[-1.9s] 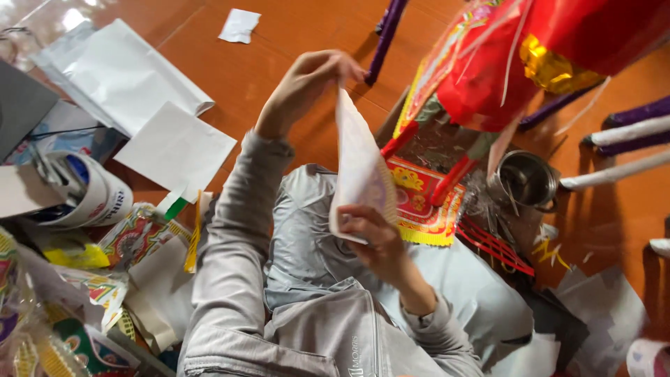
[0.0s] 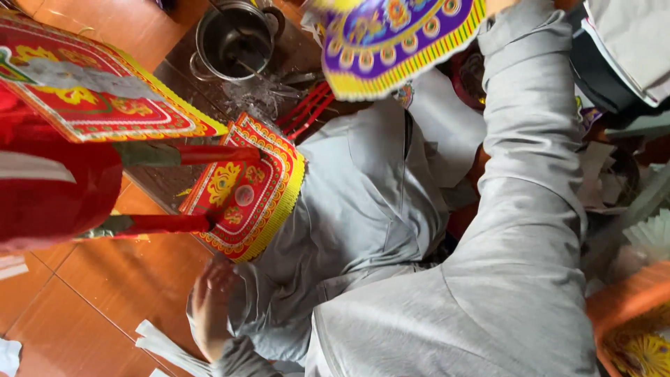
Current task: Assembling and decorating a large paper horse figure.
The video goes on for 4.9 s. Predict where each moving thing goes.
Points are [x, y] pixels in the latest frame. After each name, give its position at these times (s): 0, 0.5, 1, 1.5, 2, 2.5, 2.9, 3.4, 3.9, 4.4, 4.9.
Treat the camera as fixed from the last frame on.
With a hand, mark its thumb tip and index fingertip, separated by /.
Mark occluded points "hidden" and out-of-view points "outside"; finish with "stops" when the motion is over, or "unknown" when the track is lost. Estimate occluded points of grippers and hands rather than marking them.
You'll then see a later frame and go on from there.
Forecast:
purple patterned paper panel with white back: hidden outside outside [397, 6] stops
red and yellow paper panel with white back: hidden [534, 40] [534, 40] [544, 14] [504, 57] [497, 101] [385, 62] [254, 205] [252, 209] [240, 206] [250, 204]
thin glue brush: [249, 71] [249, 71] [249, 71] [249, 71] [249, 71] [249, 71] [249, 71] [249, 71] [257, 44] [309, 142] [271, 153]

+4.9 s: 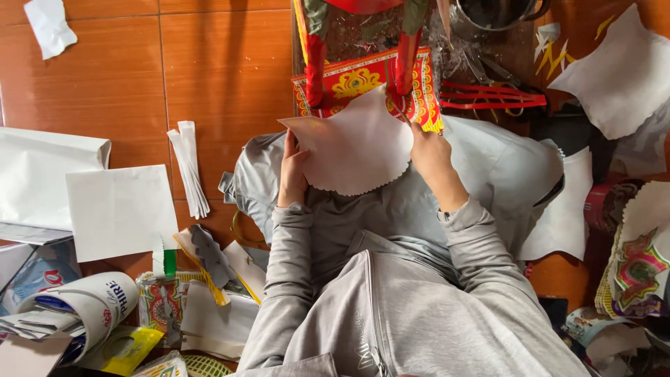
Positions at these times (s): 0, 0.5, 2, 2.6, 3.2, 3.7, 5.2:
thin glue brush: [404, 115] [337, 141] [321, 155] [331, 180] [421, 142] [429, 126] [320, 134]
left hand: [308, 153]/[294, 123] [310, 156]/[299, 125] [316, 153]/[301, 126] [291, 137]/[308, 122] [283, 135]/[299, 119] [286, 133]/[300, 117] [289, 139]/[301, 125]
right hand: [419, 140]/[415, 125] [373, 166]/[362, 153] [363, 178]/[356, 164] [375, 211]/[371, 200] [451, 165]/[445, 158] [460, 147]/[455, 146] [365, 168]/[353, 153]

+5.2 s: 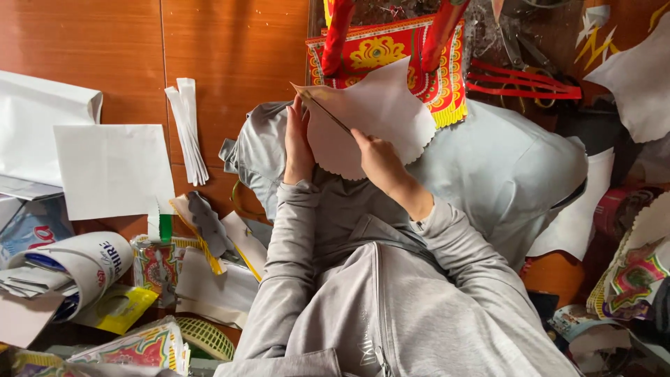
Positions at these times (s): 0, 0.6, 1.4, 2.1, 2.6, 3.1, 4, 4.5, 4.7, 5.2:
red and yellow paper panel with white back: [368, 118] [365, 125] [356, 150] [335, 153] [292, 154] [335, 165] outside outside outside [324, 15]
thin glue brush: [330, 114] [324, 169] [363, 169] [432, 170] stops
left hand: [286, 107]/[300, 91] [281, 109]/[299, 90] [334, 132]/[314, 92] [343, 144]/[334, 107] [272, 94]/[289, 79] [247, 61]/[272, 60] outside outside outside outside
right hand: [367, 146]/[355, 129] [377, 187]/[365, 170] [440, 85]/[438, 81] [352, 105]/[347, 106] [300, 195]/[302, 190] [371, 119]/[368, 121] outside outside outside outside

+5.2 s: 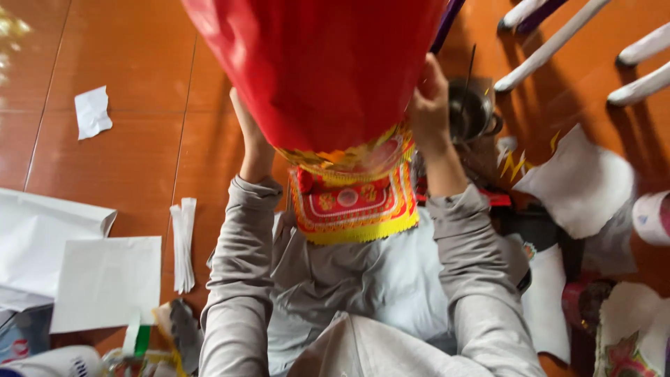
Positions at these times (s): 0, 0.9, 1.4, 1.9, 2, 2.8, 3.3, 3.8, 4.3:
red and yellow paper panel with white back: [356, 168] [355, 162] [314, 145] [342, 165] [342, 176] [335, 145] [319, 141] [305, 140] [295, 160]
left hand: [272, 83]/[274, 70] [296, 66]/[290, 42] [292, 50]/[292, 55] [283, 61]/[287, 58] [274, 62]/[277, 57] [245, 149]/[254, 122] [252, 165]/[238, 146] [360, 153]/[365, 125] [341, 209]/[333, 201]
right hand: [401, 74]/[400, 62] [382, 74]/[391, 66] [364, 82]/[368, 68] [376, 70]/[378, 47] [381, 68]/[383, 42] [412, 110]/[385, 104] [387, 129]/[377, 121] [364, 148]/[368, 145] [382, 144]/[376, 138]

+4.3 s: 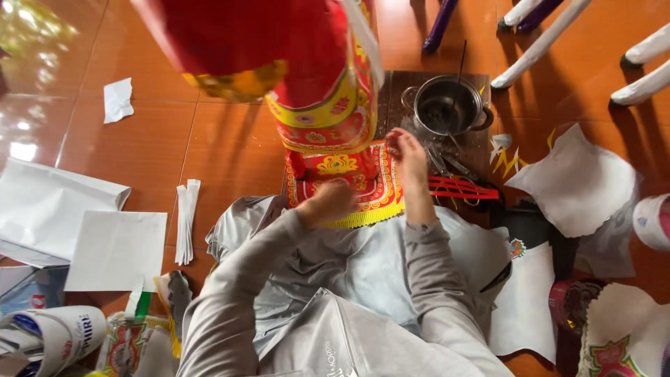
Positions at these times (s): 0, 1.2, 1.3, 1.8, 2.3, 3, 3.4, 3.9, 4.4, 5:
red and yellow paper panel with white back: [319, 124] [319, 124] [319, 124] [319, 124] [319, 124] [296, 169] [268, 175] stops
thin glue brush: [452, 138] [452, 138] [452, 138] [452, 138] [452, 138] [452, 138] [452, 138] [452, 138] [452, 181] [420, 190]
large red paper horse: [309, 58] [328, 84] [324, 84] [295, 99] [249, 105] [292, 94] [296, 110] stops
left hand: [354, 200]/[347, 192] [321, 172]/[313, 146] [320, 171]/[312, 146] [282, 189]/[264, 168] [254, 59]/[238, 21] [275, 148]/[300, 129] [276, 200]/[279, 197] [261, 227]/[262, 227] stops
right hand: [398, 139]/[392, 133] [380, 170]/[396, 153] [381, 169]/[393, 157] [388, 120]/[383, 102] [370, 58]/[360, 15] [369, 156]/[368, 122] [425, 200]/[440, 191] [442, 180]/[436, 183] [472, 195]/[475, 180] [454, 198]/[456, 191]

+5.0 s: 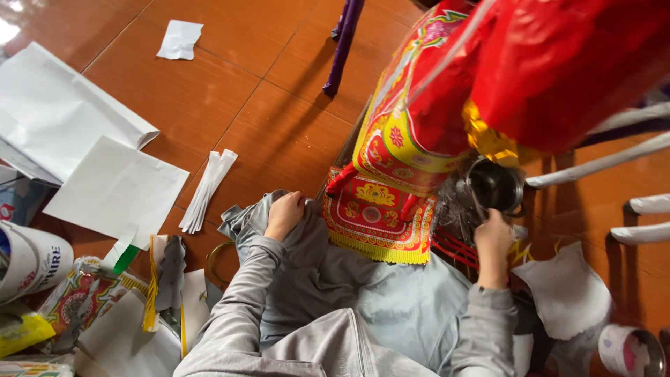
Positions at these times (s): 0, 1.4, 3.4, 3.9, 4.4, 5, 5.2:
thin glue brush: [478, 204] [601, 90] hidden hidden hidden hidden hidden
large red paper horse: [445, 105] [463, 73] [450, 83] [461, 83] stops
left hand: [305, 196]/[303, 197] [468, 37]/[488, 18] [479, 52]/[491, 34] [488, 53]/[501, 23] [489, 54]/[497, 28] [489, 51]/[492, 28] [489, 55]/[492, 36]
right hand: [489, 220]/[491, 214] [634, 130]/[634, 121] unknown

